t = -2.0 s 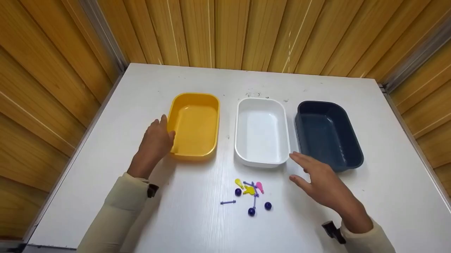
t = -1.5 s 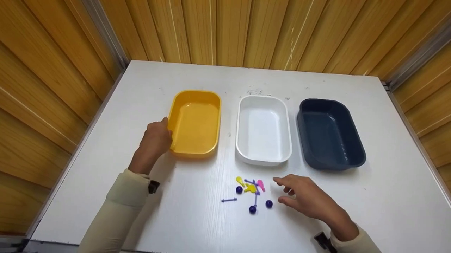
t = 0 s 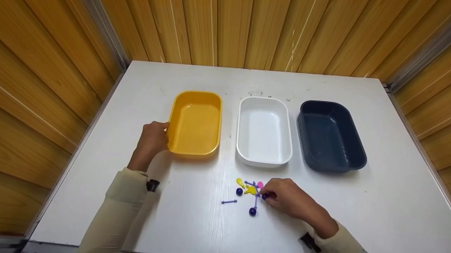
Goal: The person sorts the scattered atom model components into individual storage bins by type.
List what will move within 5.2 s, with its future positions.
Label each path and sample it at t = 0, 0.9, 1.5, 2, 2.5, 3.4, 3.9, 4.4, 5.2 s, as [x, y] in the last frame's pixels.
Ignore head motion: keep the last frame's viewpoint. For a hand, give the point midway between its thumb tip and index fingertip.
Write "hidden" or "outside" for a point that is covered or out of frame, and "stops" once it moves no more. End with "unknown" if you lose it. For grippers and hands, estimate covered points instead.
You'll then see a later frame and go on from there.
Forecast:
purple atom ball: [265, 196] [231, 158] [210, 148] [193, 105] stops
purple atom ball: [239, 191] [239, 191] [239, 191] [239, 191] [239, 191] [239, 191] [240, 189] [238, 186] [219, 158]
right hand: [267, 199] [232, 160] [214, 149] [214, 152] [220, 169] [240, 190] [241, 193] [240, 190] [223, 160]

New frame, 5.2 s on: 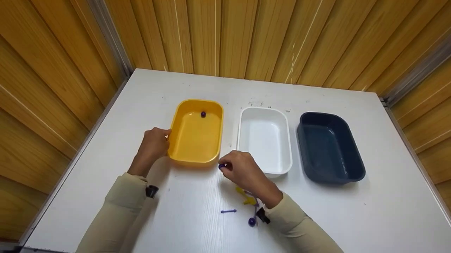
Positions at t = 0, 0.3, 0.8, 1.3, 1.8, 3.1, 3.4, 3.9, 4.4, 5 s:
purple atom ball: [222, 167] [215, 158] [214, 153] [205, 137] stops
purple atom ball: [252, 222] [252, 222] [252, 222] [252, 222] [252, 222] [252, 222] [251, 222] [250, 219] [247, 209] [236, 187]
right hand: [223, 169] [216, 160] [216, 155] [220, 157] [228, 174] [251, 218] [252, 222] [252, 225] [250, 213] [239, 190]

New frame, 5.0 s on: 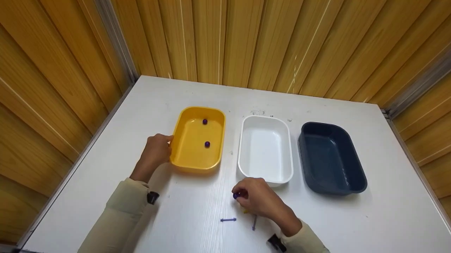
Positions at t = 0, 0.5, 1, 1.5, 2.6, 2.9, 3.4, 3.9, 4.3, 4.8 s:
purple atom ball: [236, 195] [226, 175] [219, 163] [215, 159] [196, 166] stops
left hand: [178, 145] [179, 145] [178, 144] [178, 145] [179, 145] [182, 141] [203, 142] [222, 151] [239, 149] [242, 156]
right hand: [239, 198] [228, 179] [222, 166] [218, 163] [228, 178] [238, 187] [257, 200] [265, 208] stops

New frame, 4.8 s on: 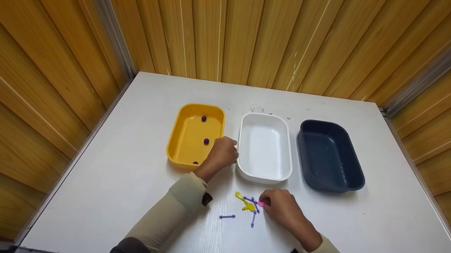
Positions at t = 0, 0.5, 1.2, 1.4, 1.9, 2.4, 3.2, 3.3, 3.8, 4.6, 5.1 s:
pink teardrop piece: [261, 204] [262, 204] [269, 187] [273, 177] [275, 173] [269, 171] stops
right hand: [265, 206] [266, 207] [275, 189] [279, 181] [280, 177] [278, 177] [249, 194] [245, 196] [242, 198] [244, 198] [243, 190]

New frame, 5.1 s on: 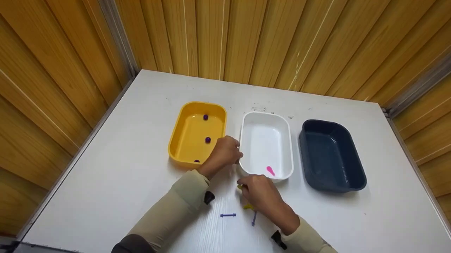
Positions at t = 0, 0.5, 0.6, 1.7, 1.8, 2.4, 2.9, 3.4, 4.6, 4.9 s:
yellow teardrop piece: [240, 186] [258, 169] [261, 167] hidden hidden [263, 172] stops
yellow teardrop piece: [250, 207] [250, 207] [250, 207] [250, 207] [250, 207] [250, 207] [249, 205] [249, 207] [267, 176] [270, 171]
right hand: [244, 188] [263, 172] [266, 170] [264, 181] [261, 184] [254, 204] [253, 209] [254, 209] [275, 181] [277, 175]

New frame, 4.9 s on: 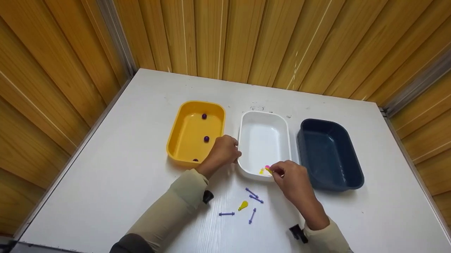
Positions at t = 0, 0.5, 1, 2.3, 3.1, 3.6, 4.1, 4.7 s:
yellow teardrop piece: [243, 205] [243, 205] [243, 205] [242, 208] [242, 207] [241, 205] [246, 196] [263, 170]
right hand: [275, 174] [276, 174] [260, 190] [247, 209] [247, 208] [248, 206] [252, 199] [269, 176]

